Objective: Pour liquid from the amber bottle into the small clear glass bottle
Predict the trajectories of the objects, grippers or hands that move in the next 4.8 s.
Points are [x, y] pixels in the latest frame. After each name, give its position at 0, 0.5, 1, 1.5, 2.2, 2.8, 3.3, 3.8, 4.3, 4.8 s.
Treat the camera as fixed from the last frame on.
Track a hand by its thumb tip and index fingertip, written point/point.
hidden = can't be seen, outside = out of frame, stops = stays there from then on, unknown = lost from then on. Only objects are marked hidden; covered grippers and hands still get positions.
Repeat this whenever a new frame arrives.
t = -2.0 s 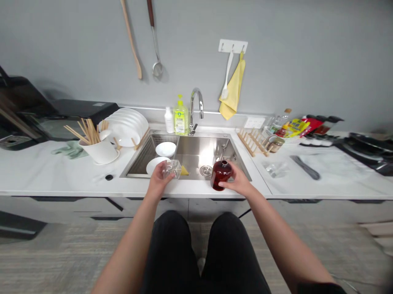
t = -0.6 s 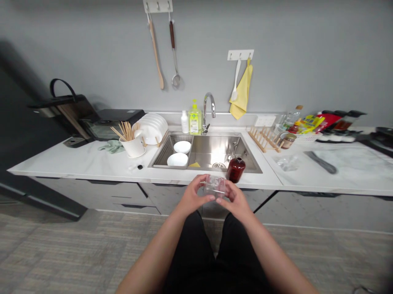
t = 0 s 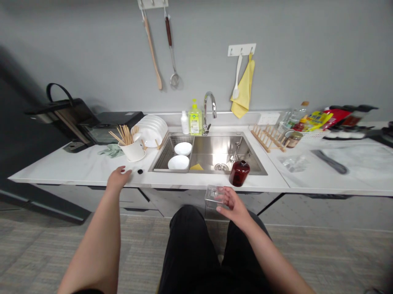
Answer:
small clear square bottle: [215, 197] [218, 194] [247, 224] [277, 258] [270, 255] [259, 248] [253, 239] [256, 242] [263, 240] [223, 217]
white pump top: [127, 171] [125, 171] [202, 200] [226, 220] [229, 224] [225, 223] [225, 220] [224, 222] [228, 209] [199, 196]
left hand: [131, 170]/[127, 169] [131, 168]/[128, 167] [205, 205]/[202, 197] [228, 228]/[232, 225] [224, 227]/[246, 218] [222, 227]/[231, 221] [225, 225]/[231, 210] [226, 226]/[227, 221] [226, 222]/[220, 195] [207, 208]/[201, 194]
right hand: [216, 208]/[220, 191] [216, 207]/[220, 188] [229, 225]/[234, 201] [236, 240]/[238, 212] [235, 239]/[237, 211] [232, 240]/[232, 212] [231, 238]/[232, 212] [232, 240]/[232, 213] [233, 232]/[237, 208] [214, 227]/[220, 199]

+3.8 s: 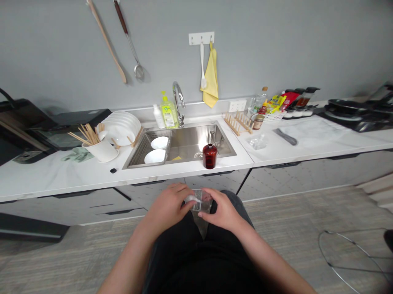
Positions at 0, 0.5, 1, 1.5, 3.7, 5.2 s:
small clear square bottle: [201, 201] [201, 196] [175, 188] [88, 168] [92, 170] [92, 170]
white pump top: [192, 198] [196, 187] [170, 181] [85, 170] hidden hidden
small clear square bottle: [258, 143] [258, 143] [258, 143] [258, 143] [238, 185] [203, 201]
white pump top: [252, 142] [252, 142] [252, 142] [252, 142] [241, 178] [201, 194]
left hand: [193, 201]/[195, 197] [192, 198]/[186, 175] [178, 190]/[172, 179] [101, 169]/[88, 170] [191, 180]/[194, 177] [202, 202]/[203, 193]
right hand: [201, 213]/[200, 190] [201, 206]/[205, 185] [186, 205]/[190, 180] [205, 191]/[205, 181] [234, 192]/[240, 178] [197, 215]/[199, 189]

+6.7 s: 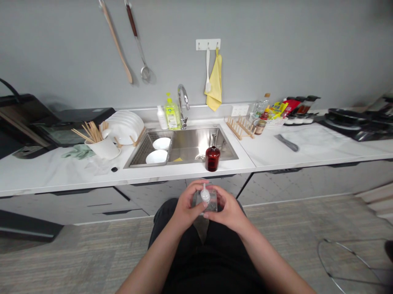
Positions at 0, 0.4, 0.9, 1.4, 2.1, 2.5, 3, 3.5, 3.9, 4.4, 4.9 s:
small clear square bottle: [207, 201] [205, 200] [206, 200] [209, 197] [209, 199] [209, 198] [208, 197] [206, 193] [203, 186] [198, 181] [199, 180]
white pump top: [205, 194] [204, 194] [204, 193] [200, 184] [198, 180] [198, 180] [197, 181] [190, 186] [144, 176] [103, 175] [114, 173]
left hand: [209, 202]/[209, 191] [210, 202]/[207, 190] [210, 200]/[204, 193] [202, 188]/[202, 182] [201, 184]/[200, 179] [200, 184]/[201, 179] [199, 185]/[199, 180] [190, 189]/[191, 183] [145, 177]/[139, 175] [107, 174]/[101, 178] [120, 169]/[115, 172]
right hand: [203, 215]/[205, 189] [202, 214]/[203, 189] [201, 215]/[202, 190] [202, 208]/[206, 187] [203, 210]/[207, 187] [204, 209]/[208, 187] [203, 208]/[207, 186] [201, 203]/[206, 184] [198, 194]/[203, 178] [194, 188]/[199, 174] [195, 187]/[199, 173]

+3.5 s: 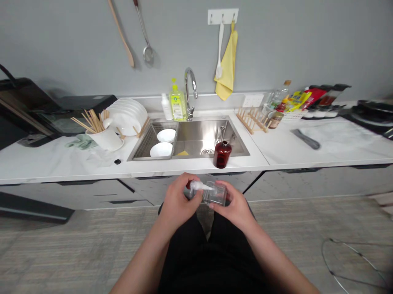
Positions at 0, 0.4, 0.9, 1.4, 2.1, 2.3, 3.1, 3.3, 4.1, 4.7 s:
amber bottle: [222, 154] [222, 154] [222, 154] [222, 154] [222, 154] [222, 154] [222, 154] [223, 154] [214, 125] [209, 126]
small clear square bottle: [215, 194] [211, 185] [206, 179] [207, 179] [204, 174] [202, 174] [196, 180] [192, 176] [188, 119] [193, 122]
white pump top: [198, 186] [148, 172] [106, 168] [118, 166] [122, 162] stops
left hand: [199, 190]/[200, 184] [149, 174]/[143, 171] [110, 168]/[104, 171] [123, 162]/[118, 165] [191, 181]/[186, 162] [203, 186]/[197, 165] [198, 190]/[190, 171] [193, 184]/[186, 168] [192, 126]/[184, 117] [196, 127]/[191, 120]
right hand: [210, 204]/[215, 184] [206, 195]/[212, 176] [202, 187]/[207, 171] [203, 187]/[207, 171] [200, 183]/[203, 166] [198, 184]/[201, 162] [227, 167]/[236, 153] [216, 165]/[233, 143] [210, 132]/[212, 121] [206, 133]/[208, 124]

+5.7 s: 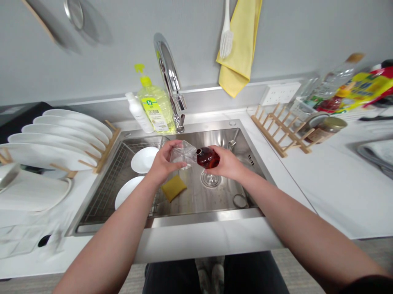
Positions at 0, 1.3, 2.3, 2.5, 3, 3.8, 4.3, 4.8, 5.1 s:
right hand: [205, 172]/[204, 153] [205, 174]/[204, 155] [206, 174]/[204, 157] [206, 174]/[204, 157] [206, 175]/[204, 158] stops

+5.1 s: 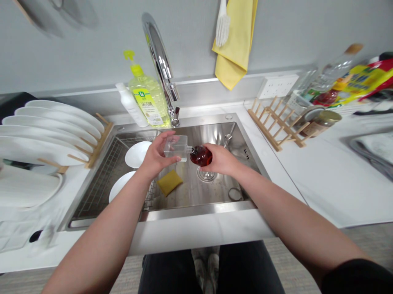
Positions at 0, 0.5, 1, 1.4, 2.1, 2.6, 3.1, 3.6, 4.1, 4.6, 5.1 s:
small clear square bottle: [176, 148] [176, 148] [176, 148] [176, 149] [176, 148] [175, 148] [176, 147] [173, 147] [172, 144] [168, 148] [167, 150]
left hand: [183, 160]/[174, 133] [183, 160]/[174, 134] [183, 160]/[174, 134] [183, 160]/[174, 134] [183, 160]/[174, 133] [183, 160]/[174, 132] [183, 161]/[173, 130] [182, 160]/[171, 127] [179, 159]/[169, 124] [177, 163]/[165, 124] [177, 166]/[165, 122]
right hand: [201, 170]/[200, 155] [201, 170]/[200, 155] [201, 170]/[201, 155] [201, 170]/[201, 156] [201, 170]/[200, 156] [201, 170]/[201, 156] [201, 170]/[200, 156] [199, 169]/[197, 152] [197, 169]/[195, 149] [194, 176]/[193, 150] [193, 178]/[192, 151]

